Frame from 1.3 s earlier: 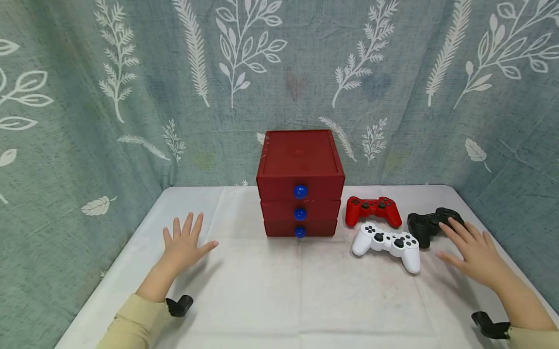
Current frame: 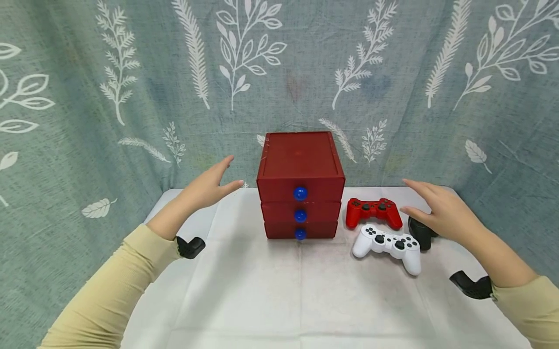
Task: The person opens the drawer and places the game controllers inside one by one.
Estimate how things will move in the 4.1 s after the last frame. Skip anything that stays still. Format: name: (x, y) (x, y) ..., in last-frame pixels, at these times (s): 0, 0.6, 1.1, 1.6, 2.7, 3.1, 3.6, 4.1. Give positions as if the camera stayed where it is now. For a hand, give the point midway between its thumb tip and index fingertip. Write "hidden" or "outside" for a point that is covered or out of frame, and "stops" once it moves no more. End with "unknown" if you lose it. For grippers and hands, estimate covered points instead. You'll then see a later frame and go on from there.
left hand: (229, 168) (251, 157) (259, 158) (262, 161) stops
right hand: (391, 197) (358, 195) (336, 195) (316, 200) (290, 195) stops

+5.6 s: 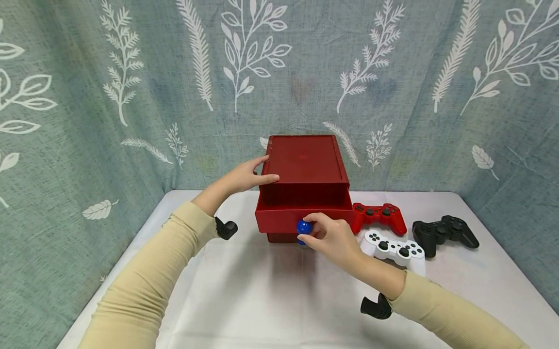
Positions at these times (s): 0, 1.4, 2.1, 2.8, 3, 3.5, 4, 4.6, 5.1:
red drawer with blue knob: (305, 214) (305, 225) stops
right hand: (291, 230) (292, 249) (316, 237) (367, 213) (373, 217) (388, 231) (392, 244) (395, 249) (393, 251)

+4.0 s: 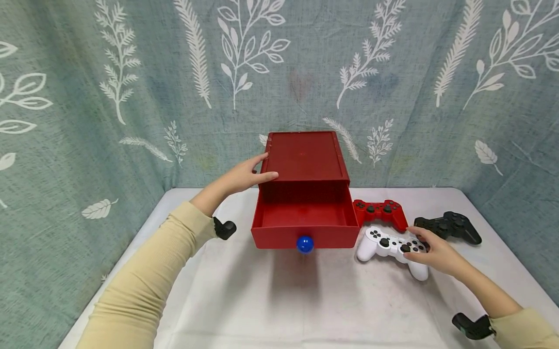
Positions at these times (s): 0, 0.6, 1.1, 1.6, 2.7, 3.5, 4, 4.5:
white game controller: (394, 247) (394, 248) (390, 248) (391, 247) (394, 237) (408, 208) (405, 189) (373, 177)
right hand: (393, 241) (396, 246) (394, 249) (395, 249) (399, 236) (418, 208) (416, 186) (386, 171)

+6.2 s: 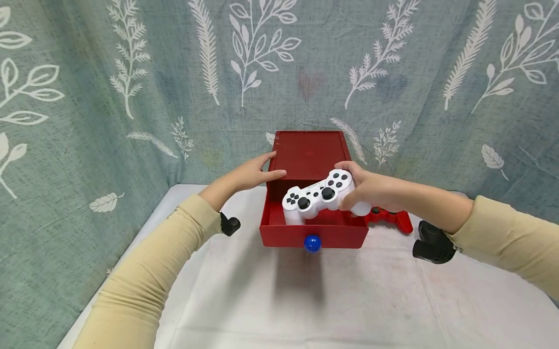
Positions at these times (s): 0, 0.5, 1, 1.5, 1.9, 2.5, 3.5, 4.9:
white game controller: (320, 197) (310, 201) (303, 202) (303, 205) (304, 207) (306, 206) (309, 201) (309, 201)
right hand: (325, 187) (315, 193) (310, 194) (310, 201) (310, 204) (315, 203) (347, 189) (344, 213)

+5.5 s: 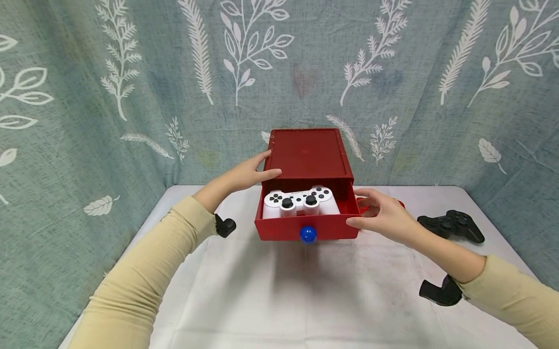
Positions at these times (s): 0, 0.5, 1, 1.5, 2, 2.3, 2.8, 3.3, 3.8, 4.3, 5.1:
red drawer with blue knob: (307, 220) (309, 222) (309, 223) (309, 222) (307, 221) (309, 211) (307, 205) (307, 198) (308, 194) (308, 190) (308, 189)
right hand: (338, 206) (339, 214) (311, 240) (296, 242) (295, 238) (297, 224) (295, 215) (295, 206) (295, 199) (294, 195) (295, 194)

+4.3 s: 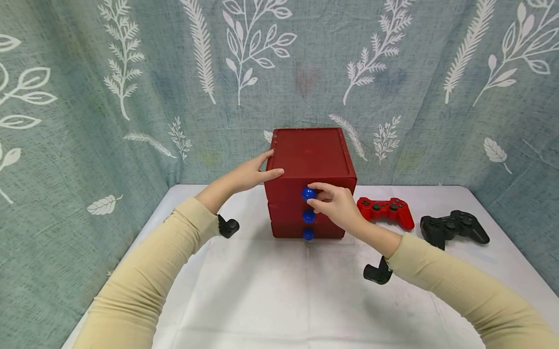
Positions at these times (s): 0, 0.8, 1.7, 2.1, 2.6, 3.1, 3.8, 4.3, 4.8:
right hand: (297, 195) (298, 194) (300, 201) (303, 210) (300, 218) (299, 217) (295, 216) (296, 219) (296, 228)

